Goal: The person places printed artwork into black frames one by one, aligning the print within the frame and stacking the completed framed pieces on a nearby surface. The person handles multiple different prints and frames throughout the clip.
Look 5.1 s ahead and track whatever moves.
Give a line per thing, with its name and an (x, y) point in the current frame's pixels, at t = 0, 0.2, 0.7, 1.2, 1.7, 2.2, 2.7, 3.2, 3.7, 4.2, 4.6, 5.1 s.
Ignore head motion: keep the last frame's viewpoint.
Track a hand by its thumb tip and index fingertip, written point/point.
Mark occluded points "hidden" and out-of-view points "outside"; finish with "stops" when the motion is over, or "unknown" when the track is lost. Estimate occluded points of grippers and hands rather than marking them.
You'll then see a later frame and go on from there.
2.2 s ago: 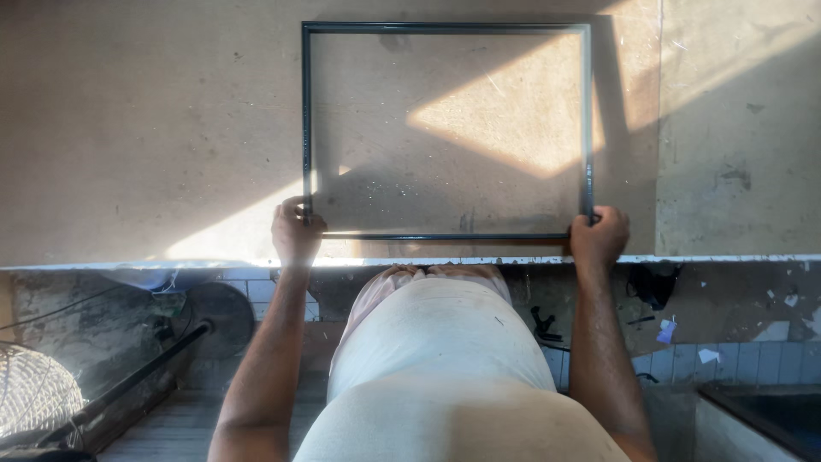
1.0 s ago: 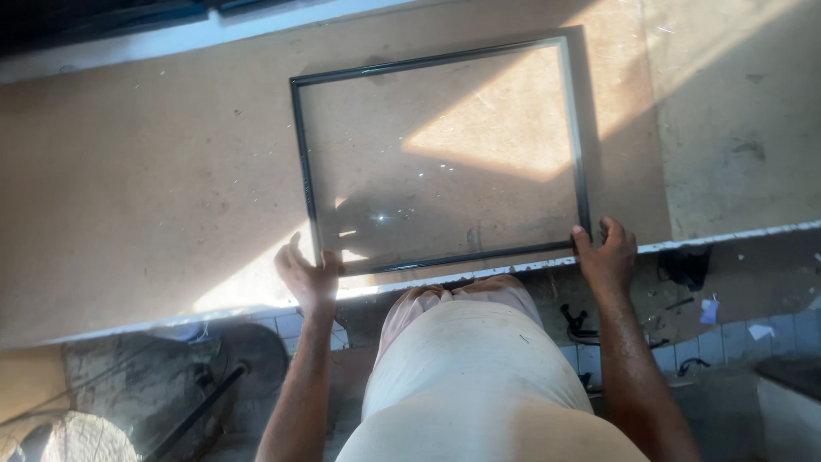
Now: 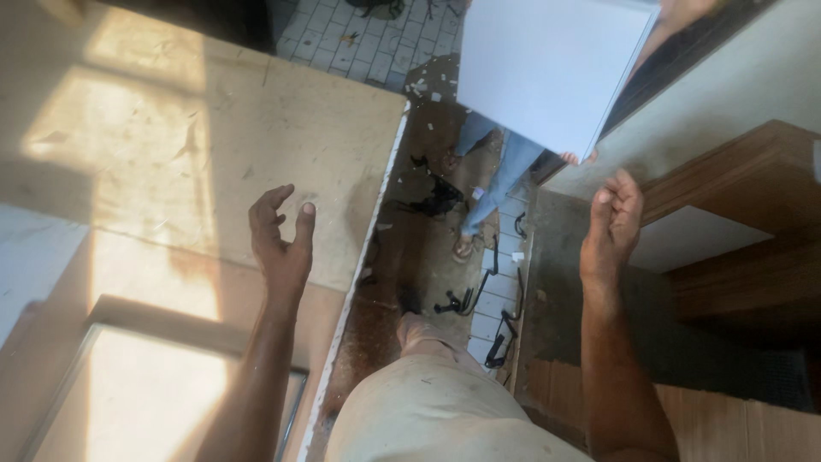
orange moon and tree print: hidden hidden hidden hidden hidden (334, 411) outside outside outside outside outside outside
stack of glossy art prints: (552, 71) (552, 71) (552, 71) (580, 150) (433, 336) outside outside outside outside outside outside outside
left hand: (308, 208)/(290, 189) (384, 143)/(379, 142) (427, 111)/(453, 118) (426, 145)/(461, 144) (266, 417)/(309, 351) outside outside outside outside outside outside outside
right hand: (605, 194)/(618, 172) (656, 149)/(692, 145) (738, 175)/(743, 203) (443, 173)/(435, 184) (440, 61)/(416, 101) (314, 140)/(309, 147) (186, 314)/(192, 332) outside outside outside outside outside

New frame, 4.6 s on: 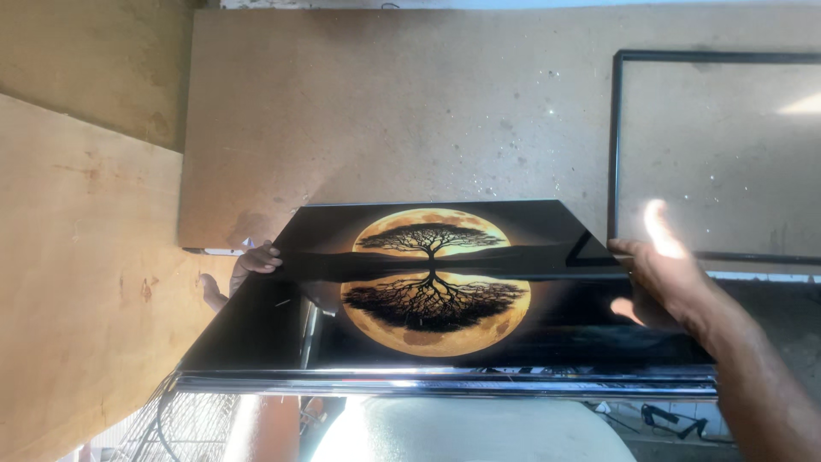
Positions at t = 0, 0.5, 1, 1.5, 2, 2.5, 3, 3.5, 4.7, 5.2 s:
orange moon and tree print: (432, 268) (427, 270) (436, 255) (450, 237) (434, 235) (433, 238) (432, 236) (438, 234) (429, 248) (436, 235)
stack of glossy art prints: (434, 290) (433, 289) (447, 273) (465, 248) (441, 241) (436, 242) (435, 241) (440, 239) (428, 256) (436, 240)
large brown fiberboard sheet: (564, 141) (564, 141) (564, 141) (564, 141) (564, 141) (564, 141) (564, 141) (564, 141) (564, 141) (580, 160)
left hand: (200, 277)/(270, 280) (219, 224)/(266, 244) (292, 259)/(299, 285) (310, 281)/(306, 289) (322, 282)/(317, 283) (329, 286)/(312, 287) (324, 283)/(314, 298) (326, 281)/(320, 294) (171, 210)/(148, 239) (169, 223)/(177, 242)
right hand: (660, 222)/(619, 252) (577, 252)/(597, 274) (595, 220)/(610, 263) (611, 147)/(618, 163) (557, 171)/(557, 188) (553, 189)/(559, 187) (554, 190)/(564, 193) (564, 194)/(566, 198) (548, 217)/(573, 196) (415, 166)/(427, 116)

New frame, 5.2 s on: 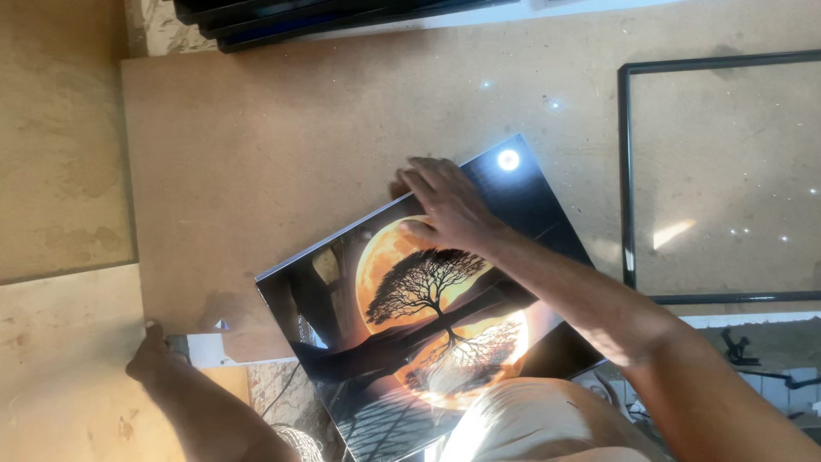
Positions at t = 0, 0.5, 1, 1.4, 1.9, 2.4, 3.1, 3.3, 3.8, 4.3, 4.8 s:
orange moon and tree print: (439, 305) (438, 299) (440, 291) (438, 277) (433, 256) (459, 277) (429, 283) stops
stack of glossy art prints: (439, 305) (438, 299) (440, 291) (438, 280) (432, 258) (457, 280) (430, 286) stops
large brown fiberboard sheet: (571, 177) (568, 170) (573, 161) (572, 180) (559, 189) (563, 198) (528, 192) (527, 201) (492, 205) (489, 197) (456, 180)
left hand: (150, 315)/(162, 331) (138, 317)/(160, 321) (150, 318)/(170, 327) (147, 327)/(172, 337) (115, 339)/(147, 344) (214, 304)/(204, 308) (502, 289)/(495, 284) (537, 336)/(536, 332) (565, 343)/(560, 337) (554, 327)/(552, 327) (545, 320)/(548, 327)
right hand: (403, 228)/(408, 173) (361, 240)/(376, 200) (362, 235)/(378, 198) (377, 209)/(402, 174) (380, 174)/(409, 138) (528, 217)/(559, 181) (710, 302)/(721, 281) (771, 301)/(811, 296) outside/(814, 273) outside/(809, 293) outside/(787, 311)

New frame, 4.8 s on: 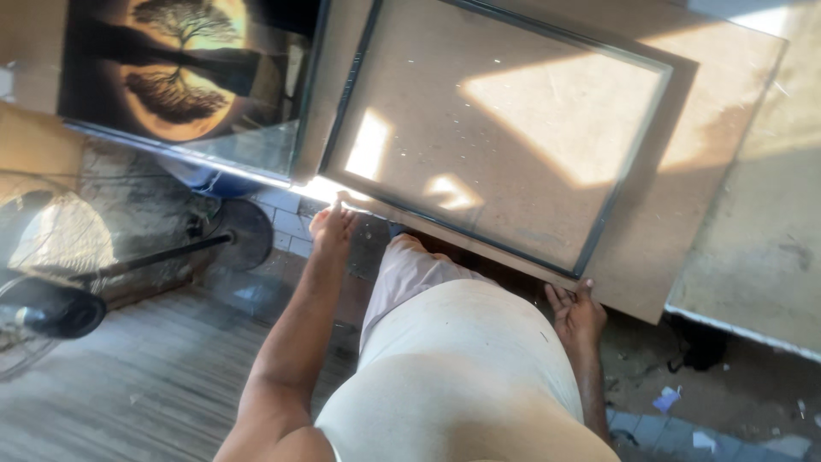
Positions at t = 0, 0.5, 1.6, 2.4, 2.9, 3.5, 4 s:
orange moon and tree print: (182, 54) (182, 54) (194, 14) outside (437, 72) (472, 85) (447, 20)
large brown fiberboard sheet: (327, 71) (330, 79) outside stops
left hand: (337, 198)/(340, 208) (284, 209)/(277, 206) (142, 90)/(124, 89) (129, 66)/(131, 55) (305, 101)/(307, 74) (340, 120)/(336, 95) (299, 44)/(302, 36)
right hand: (590, 278)/(570, 280) (579, 288)/(574, 327) (288, 132)/(306, 137) (317, 99)/(338, 71) (539, 210)/(568, 188) (567, 200)/(598, 182) (546, 185)/(574, 171)

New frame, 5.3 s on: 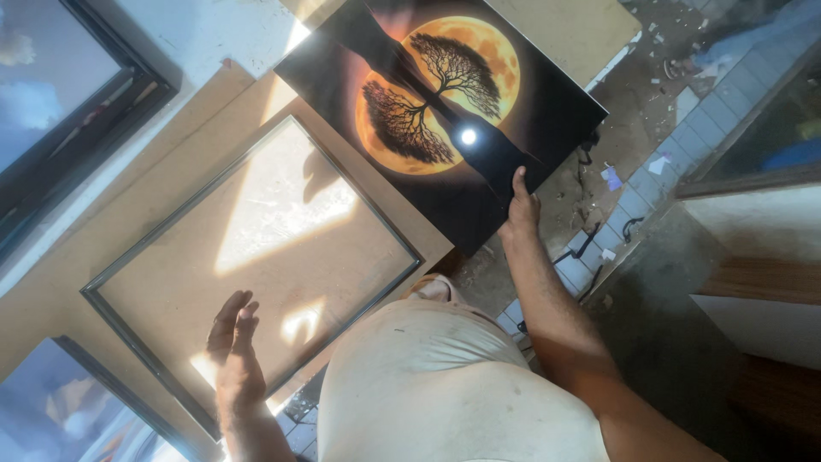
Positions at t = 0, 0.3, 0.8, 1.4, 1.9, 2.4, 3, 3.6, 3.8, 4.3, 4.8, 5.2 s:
black rectangular picture frame: (254, 276) (254, 276) (254, 276) (254, 276) (254, 276) (254, 276) (254, 276) (254, 276) (254, 276) (381, 227) (372, 268) (379, 257)
orange moon and tree print: (436, 100) (450, 105) (435, 110) (487, 80) (518, 197) (402, 233) (391, 218) (389, 202) (394, 192) (393, 203) (387, 225) (393, 216)
left hand: (247, 314)/(240, 297) (251, 314)/(248, 306) (280, 324)/(282, 316) (286, 331)/(279, 319) (330, 340)/(305, 325) (320, 338)/(298, 344) (333, 327)/(314, 326) (337, 310)/(306, 307) (341, 299)/(306, 298) (375, 345)/(354, 345) (371, 393)/(355, 371) (376, 379)/(372, 361)
right hand: (521, 169)/(508, 167) (523, 178)/(519, 205) (496, 194)/(497, 193) (558, 162)/(565, 121) (799, 197)/(763, 157) (543, 155)/(530, 123) (520, 134)/(510, 104) (519, 120)/(510, 90) (522, 119)/(515, 88) (564, 171)/(563, 153) (586, 156)/(575, 141) (585, 154)/(575, 135)

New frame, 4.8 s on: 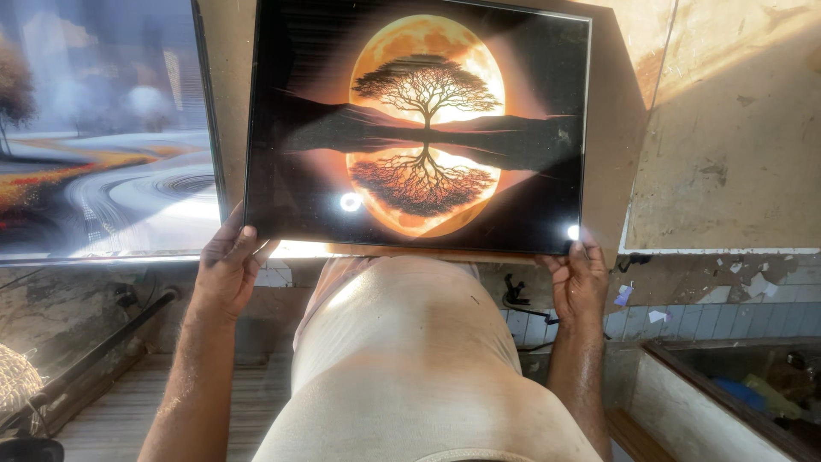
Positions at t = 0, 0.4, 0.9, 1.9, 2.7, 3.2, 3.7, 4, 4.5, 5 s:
black rectangular picture frame: (418, 126) (425, 129) (431, 131) (429, 134) (401, 111) (435, 119) (425, 95) (398, 106) (395, 64) outside
orange moon and tree print: (423, 128) (429, 130) (435, 132) (427, 145) (392, 153) (425, 145) (422, 116) (406, 116) (417, 98) outside
left hand: (253, 229)/(255, 201) (262, 226)/(270, 212) (278, 229)/(291, 219) (294, 158)/(270, 149) (168, 23)/(173, 22) (290, 76)/(281, 62) (307, 243)/(294, 235) (279, 243)/(281, 229) (207, 224)/(212, 196) outside
right hand: (577, 241)/(577, 227) (575, 240)/(579, 225) (577, 238)/(579, 224) (557, 163)/(576, 148) (575, 18)/(565, 14) (558, 65)/(573, 41) (549, 198)/(562, 179) (564, 192)/(562, 173) (590, 238)/(591, 206) outside

